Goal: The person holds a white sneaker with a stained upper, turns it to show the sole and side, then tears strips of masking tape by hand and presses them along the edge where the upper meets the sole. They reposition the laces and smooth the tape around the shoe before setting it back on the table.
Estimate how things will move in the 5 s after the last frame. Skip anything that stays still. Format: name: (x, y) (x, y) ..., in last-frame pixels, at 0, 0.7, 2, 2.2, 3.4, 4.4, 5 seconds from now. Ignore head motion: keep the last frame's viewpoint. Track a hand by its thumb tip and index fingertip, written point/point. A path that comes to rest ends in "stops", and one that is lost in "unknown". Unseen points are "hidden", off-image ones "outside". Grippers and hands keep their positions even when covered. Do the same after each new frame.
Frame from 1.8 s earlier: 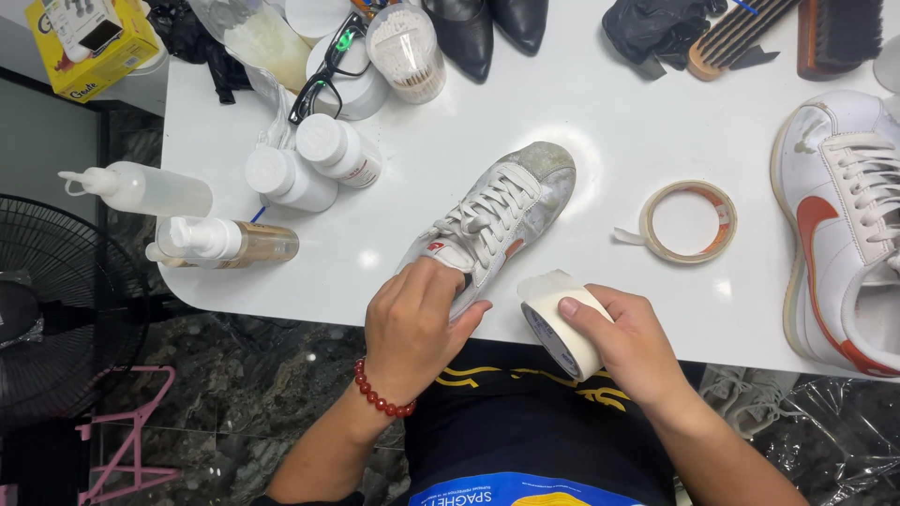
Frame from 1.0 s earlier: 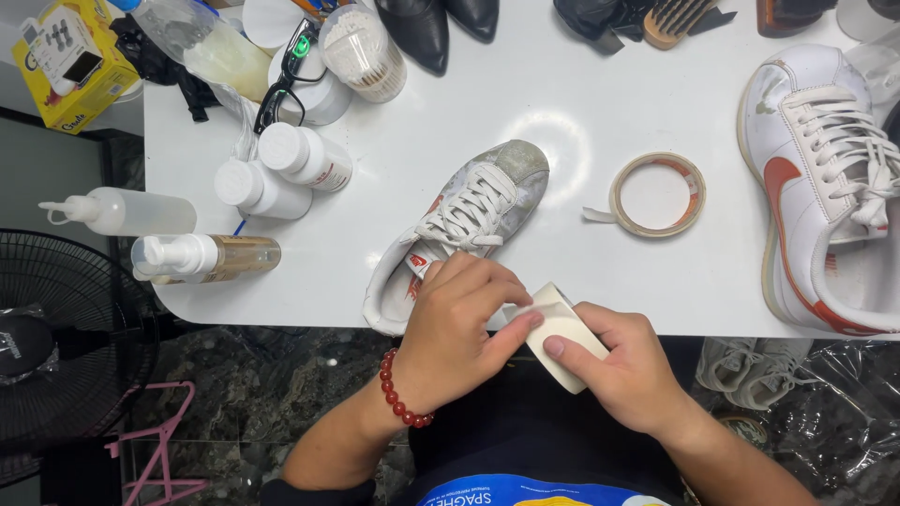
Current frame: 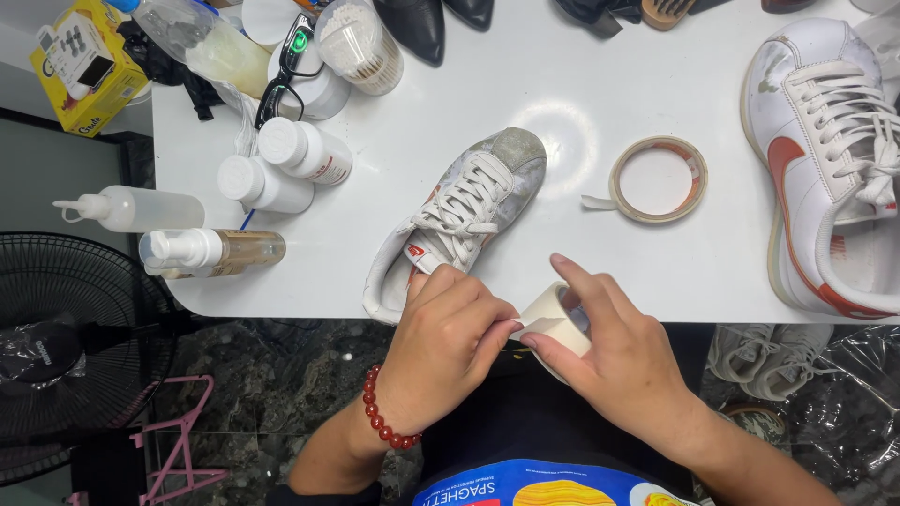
white sneaker with heavily stained upper: (457, 221) (472, 211) (521, 234) (520, 234) (506, 226) (491, 230) (480, 252)
wide cream masking tape roll: (557, 327) (566, 327) (581, 338) (578, 335) (563, 338) (556, 320) (557, 302)
left hand: (512, 327)/(509, 320) (463, 255)/(441, 186) (509, 313)/(472, 296) (511, 309)/(484, 309) (492, 278)/(436, 269) (471, 247)/(433, 213) (455, 249)/(424, 204)
right hand: (530, 341)/(556, 287) (548, 282)/(538, 289) (535, 296)/(540, 299) (525, 293)/(536, 296) (511, 280)/(539, 285) (512, 265)/(522, 274) (503, 252)/(521, 255)

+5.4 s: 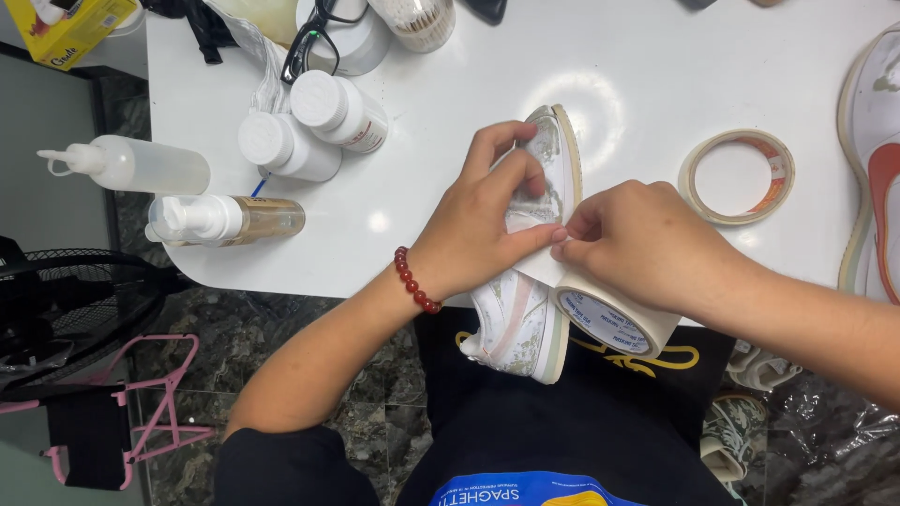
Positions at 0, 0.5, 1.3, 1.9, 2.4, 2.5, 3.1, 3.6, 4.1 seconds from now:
white sneaker with heavily stained upper: (526, 246) (529, 241) (546, 243) (543, 246) (532, 248) (532, 248) (532, 245) (526, 246) (532, 257)
wide cream masking tape roll: (616, 315) (616, 313) (617, 321) (618, 334) (632, 328) (632, 328) (620, 329) (607, 359) (706, 236)
left hand: (561, 237)/(531, 195) (561, 230)/(538, 130) (576, 230)/(561, 127) (571, 237)/(553, 126) (530, 226)/(521, 144) (517, 230)/(519, 162) (513, 243)/(495, 241) (498, 232)/(490, 234) (500, 256)/(489, 263)
right hand: (556, 248)/(579, 249) (559, 241)/(587, 265) (579, 237)/(591, 266) (571, 247)/(593, 256) (580, 280)/(598, 275) (576, 280)/(591, 272) (572, 286)/(595, 283) (594, 336)/(606, 326) (701, 199)/(719, 180)

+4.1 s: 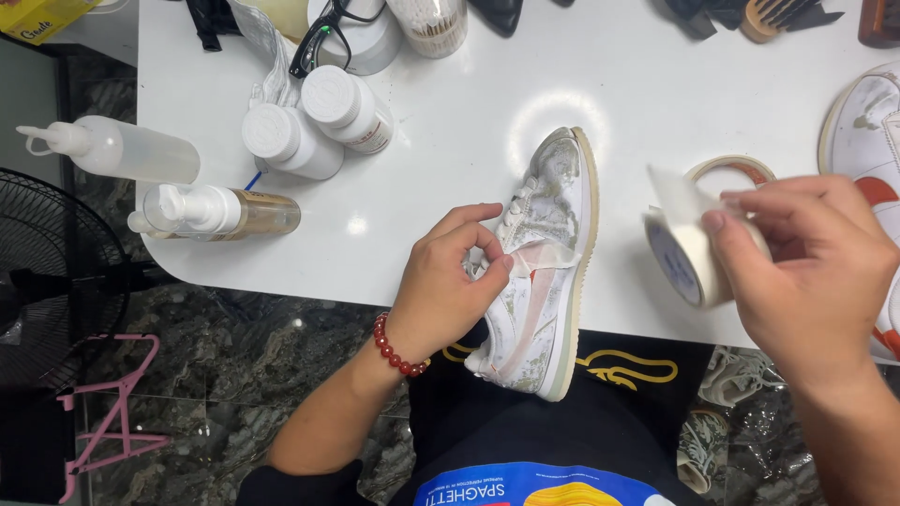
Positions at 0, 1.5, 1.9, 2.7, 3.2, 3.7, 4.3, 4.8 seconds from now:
white sneaker with heavily stained upper: (539, 264) (540, 241) (537, 242) (533, 230) (532, 228) (543, 225) stops
wide cream masking tape roll: (699, 253) (692, 90) stops
torn strip of masking tape: (540, 257) (546, 292) (535, 249) (527, 241) (524, 239) (539, 239) (534, 243) (535, 248)
left hand: (508, 261)/(496, 267) (523, 301)/(511, 292) (511, 264)/(503, 248) (531, 280)/(526, 259) (541, 299)/(528, 260) (527, 267)/(520, 242) (518, 265)/(510, 252) (523, 273)/(518, 252)
right hand: (703, 219)/(719, 202) (572, 293)/(565, 260) (565, 229)/(555, 204) (549, 226)/(537, 198) (543, 225)/(526, 192) (562, 233)/(561, 208) (559, 240)/(555, 208) (558, 245)/(553, 213)

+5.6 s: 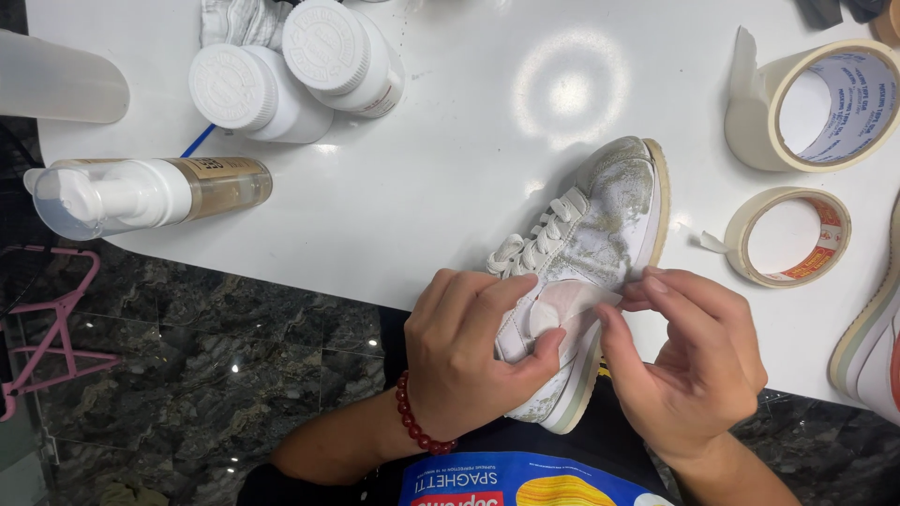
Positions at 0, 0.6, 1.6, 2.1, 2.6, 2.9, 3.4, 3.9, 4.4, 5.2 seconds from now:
white sneaker with heavily stained upper: (577, 278) (571, 291) (590, 380) (634, 323) (632, 297) (641, 293) (664, 297) (673, 295) (667, 290) (657, 293)
torn strip of masking tape: (565, 302) (567, 310) (583, 367) (611, 352) (597, 328) (587, 340) (612, 360) (623, 358) (617, 350) (613, 346)
left hand: (549, 331)/(530, 280) (534, 327)/(533, 254) (534, 353)/(560, 258) (536, 368)/(481, 342) (528, 334)/(489, 308) (586, 363)/(561, 313) (610, 355)/(598, 345) (597, 355)/(597, 343) (592, 354)/(578, 348) (593, 358)/(578, 345)
right hand: (605, 301)/(656, 274) (600, 310)/(616, 245) (605, 345)/(570, 271) (596, 394)/(635, 384) (597, 356)/(613, 356) (597, 361)/(617, 361) (584, 389)/(632, 366) (647, 365)/(662, 348) (644, 350)/(667, 321) (623, 357)/(652, 299)

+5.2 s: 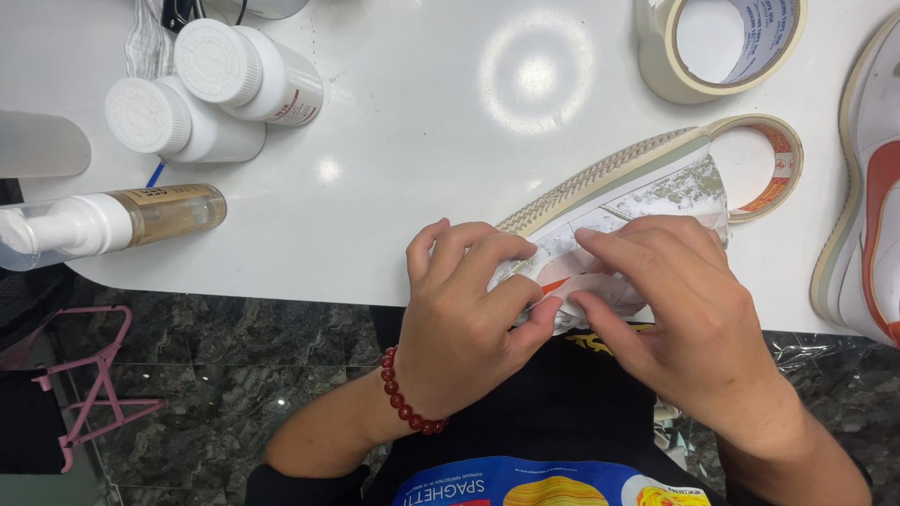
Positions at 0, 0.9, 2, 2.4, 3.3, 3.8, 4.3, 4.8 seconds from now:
left hand: (554, 308)/(534, 297) (546, 309)/(521, 300) (541, 306)/(513, 315) (545, 309)/(515, 309) (514, 298)/(518, 264) (523, 294)/(524, 264) (526, 313)/(553, 290) (533, 319)/(538, 298)
right hand: (578, 300)/(584, 233) (587, 292)/(588, 234) (598, 294)/(606, 221) (595, 287)/(604, 213) (549, 337)/(557, 285) (568, 326)/(588, 269) (564, 335)/(576, 280) (561, 354)/(559, 307)

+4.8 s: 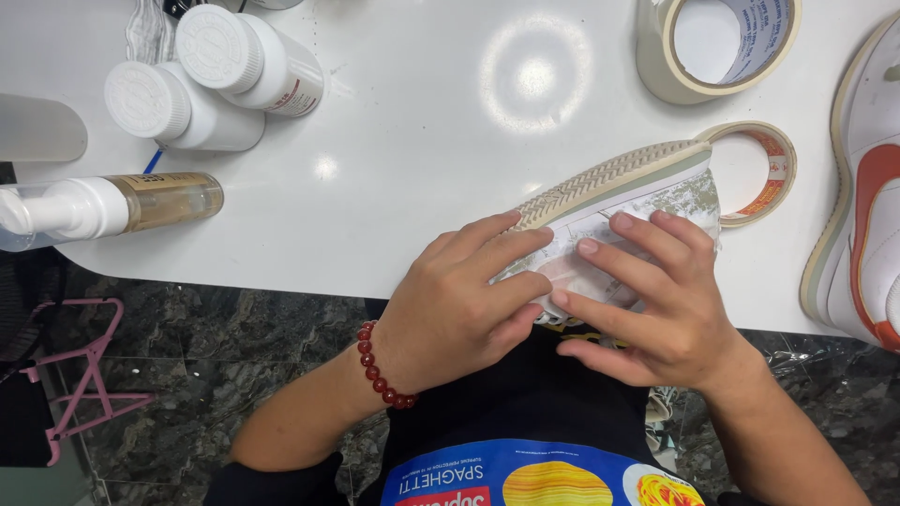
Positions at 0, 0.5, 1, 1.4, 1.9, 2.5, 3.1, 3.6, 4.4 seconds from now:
white sneaker with heavily stained upper: (598, 229) (596, 230) (592, 231) (595, 230) (587, 230) (585, 229) (580, 231) stops
torn strip of masking tape: (565, 287) (559, 290) (551, 288) (544, 283) (541, 288) (533, 291) (527, 283) (528, 279) (534, 280)
left hand: (532, 312)/(538, 290) (520, 295)/(524, 285) (516, 297)/(517, 277) (510, 297)/(515, 266) (510, 298)/(524, 254) (519, 295)/(515, 270) (504, 279)/(522, 239) (508, 278)/(520, 241) (509, 279)/(501, 261)
right hand: (558, 348)/(557, 301) (560, 347)/(551, 308) (554, 342)/(550, 308) (545, 291)/(565, 289) (564, 298)/(570, 287) (559, 300)/(552, 277) (543, 291)/(547, 279) (525, 280)/(540, 265) (510, 274)/(536, 261)

